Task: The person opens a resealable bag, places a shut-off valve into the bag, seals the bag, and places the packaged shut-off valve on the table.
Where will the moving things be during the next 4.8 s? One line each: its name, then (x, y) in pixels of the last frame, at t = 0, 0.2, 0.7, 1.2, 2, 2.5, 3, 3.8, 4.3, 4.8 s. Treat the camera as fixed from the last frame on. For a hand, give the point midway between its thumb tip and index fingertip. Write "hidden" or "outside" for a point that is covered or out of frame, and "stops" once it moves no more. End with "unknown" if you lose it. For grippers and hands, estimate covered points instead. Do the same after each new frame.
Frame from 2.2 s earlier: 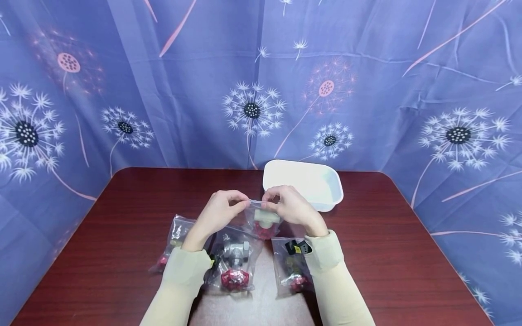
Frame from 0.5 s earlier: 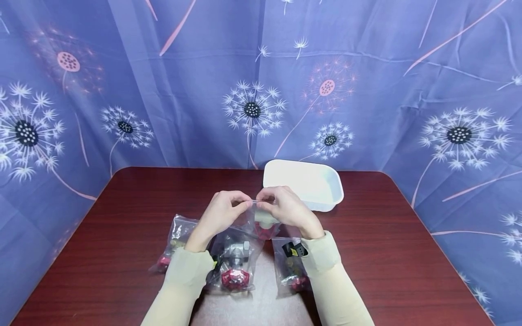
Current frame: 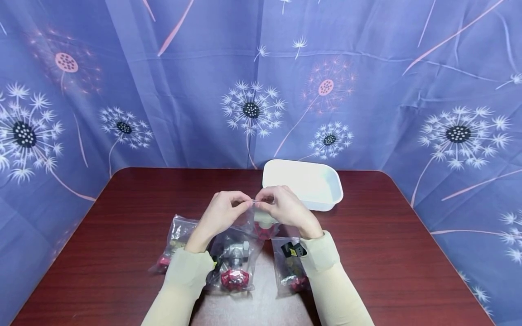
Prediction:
right hand: (258, 206) (260, 206) (264, 208) (264, 208) (267, 209) (267, 209) (270, 210) (273, 210) stops

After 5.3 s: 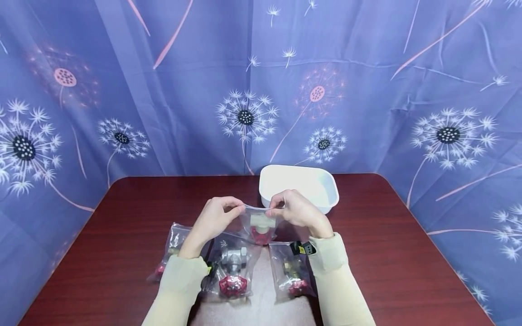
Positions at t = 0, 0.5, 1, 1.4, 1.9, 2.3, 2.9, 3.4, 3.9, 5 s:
left hand: (247, 209) (247, 209) (247, 209) (246, 208) (247, 208) (247, 208) (246, 209) (246, 209) (246, 209) (250, 226)
right hand: (271, 216) (274, 215) (277, 217) (276, 217) (280, 216) (282, 215) (285, 217) (283, 217) (283, 214) (267, 227)

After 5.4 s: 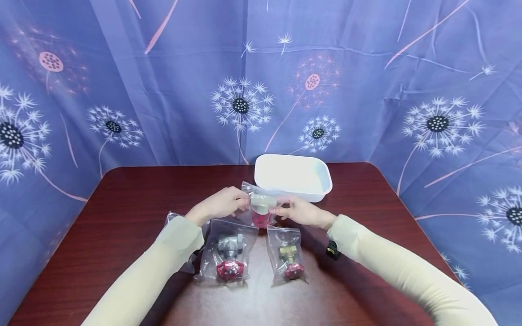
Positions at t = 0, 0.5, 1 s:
clear resealable bag with white valve with red handle: (261, 206) (297, 210) hidden
left hand: (250, 207) (285, 206) unknown
right hand: (273, 212) (305, 212) unknown

